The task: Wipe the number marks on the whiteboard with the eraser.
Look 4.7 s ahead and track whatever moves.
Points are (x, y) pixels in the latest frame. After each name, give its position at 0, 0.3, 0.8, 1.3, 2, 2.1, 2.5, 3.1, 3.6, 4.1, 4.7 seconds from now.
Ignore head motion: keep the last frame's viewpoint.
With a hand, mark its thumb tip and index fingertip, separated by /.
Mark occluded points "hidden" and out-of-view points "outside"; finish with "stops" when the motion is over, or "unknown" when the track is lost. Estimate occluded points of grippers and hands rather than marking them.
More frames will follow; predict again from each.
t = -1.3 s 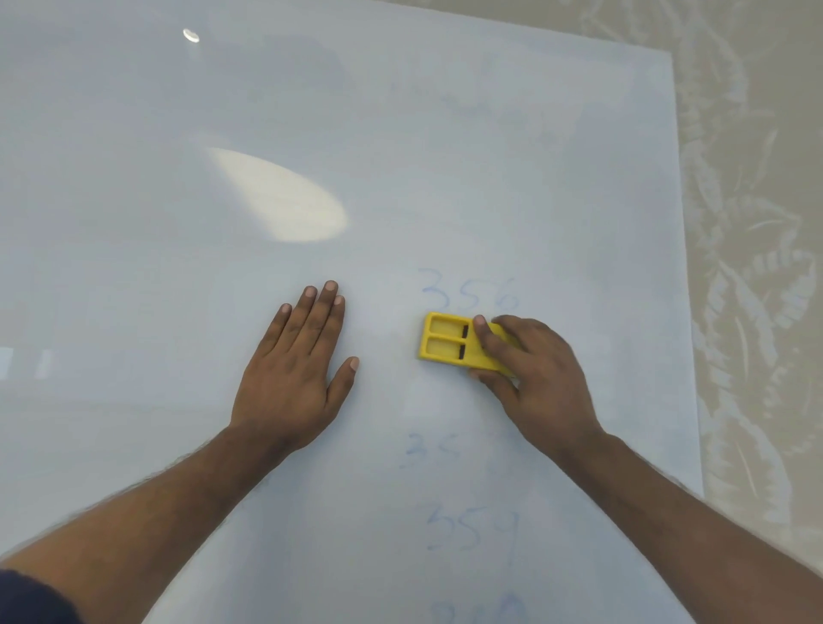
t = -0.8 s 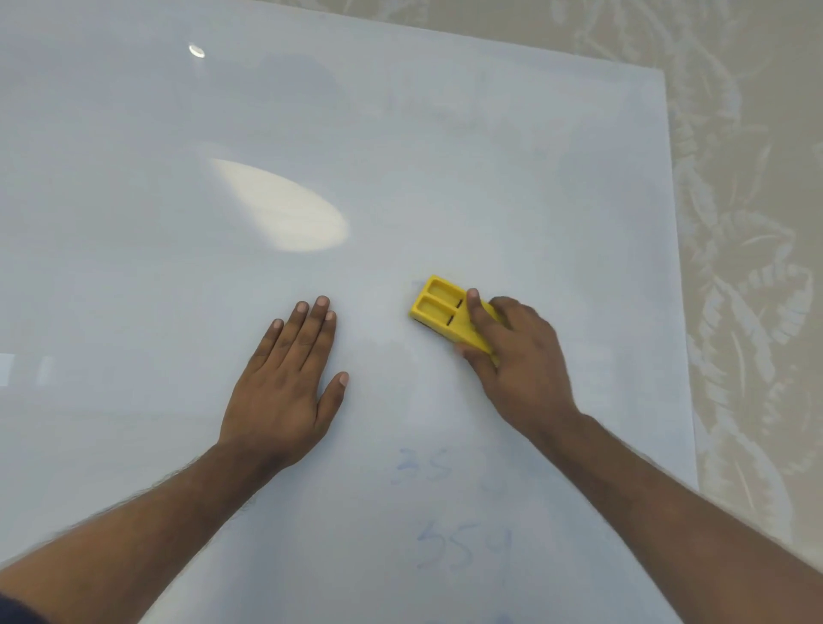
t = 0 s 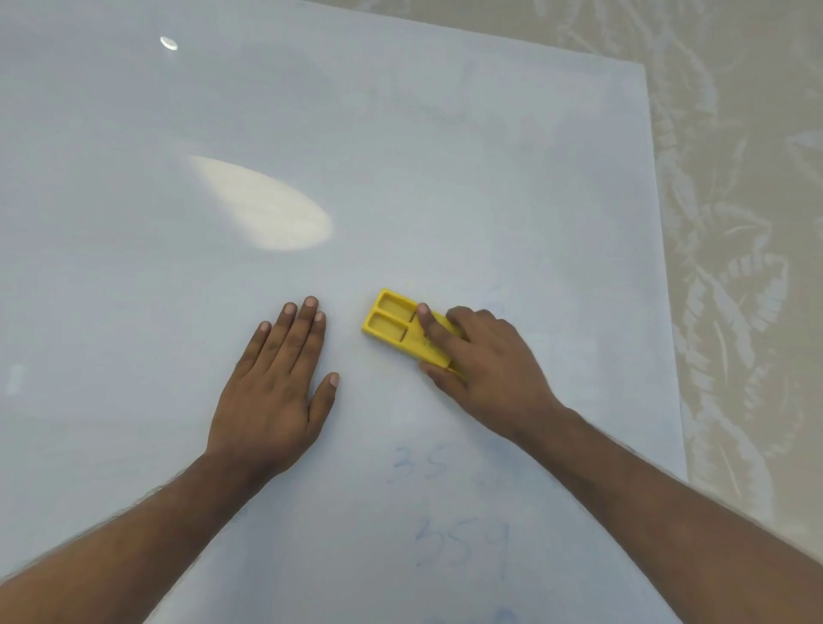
yellow whiteboard eraser: (414, 331) (497, 291) (500, 350) (489, 443) (465, 458) (413, 477) (482, 528) (501, 564) outside (508, 578) outside
left hand: (325, 371)/(310, 313) (325, 372)/(309, 314) (323, 391)/(305, 333) (318, 461)/(300, 399) (310, 517)/(295, 452) (310, 518)/(296, 454) (306, 529)/(293, 465) (311, 561)/(294, 494) (313, 599)/(299, 525) (313, 610)/(299, 537) (304, 617)/(302, 544)
right hand: (437, 353)/(438, 300) (495, 319)/(519, 274) (487, 386)/(510, 336) (497, 468)/(499, 415) (464, 490)/(469, 436) (423, 506)/(425, 452) (499, 548)/(481, 500) (517, 589)/(505, 538) outside (522, 612)/(523, 558) outside

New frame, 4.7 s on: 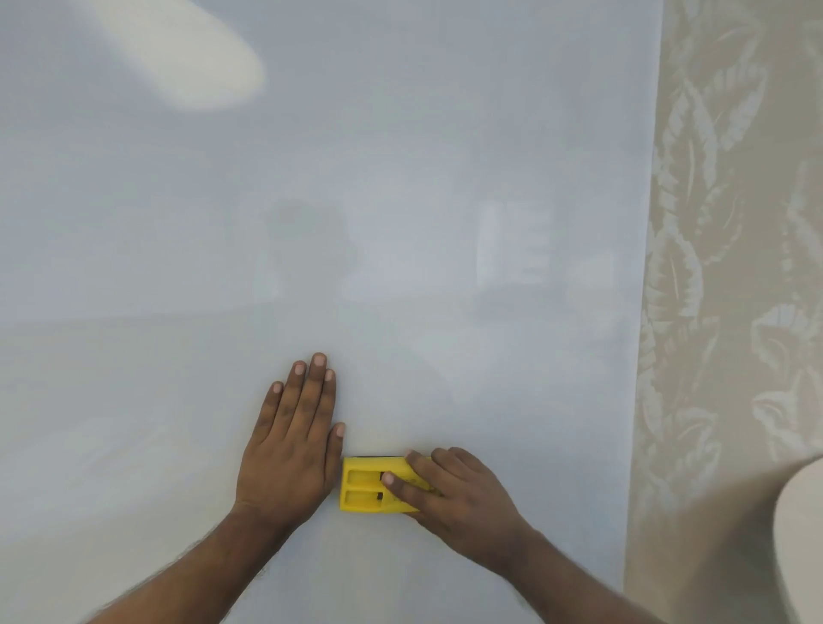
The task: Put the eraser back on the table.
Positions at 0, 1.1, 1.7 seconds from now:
yellow whiteboard eraser: (391, 485) (771, 598) outside
left hand: (332, 419)/(319, 366) outside/(736, 548) outside
right hand: (408, 496)/(391, 471) outside/(820, 574) outside

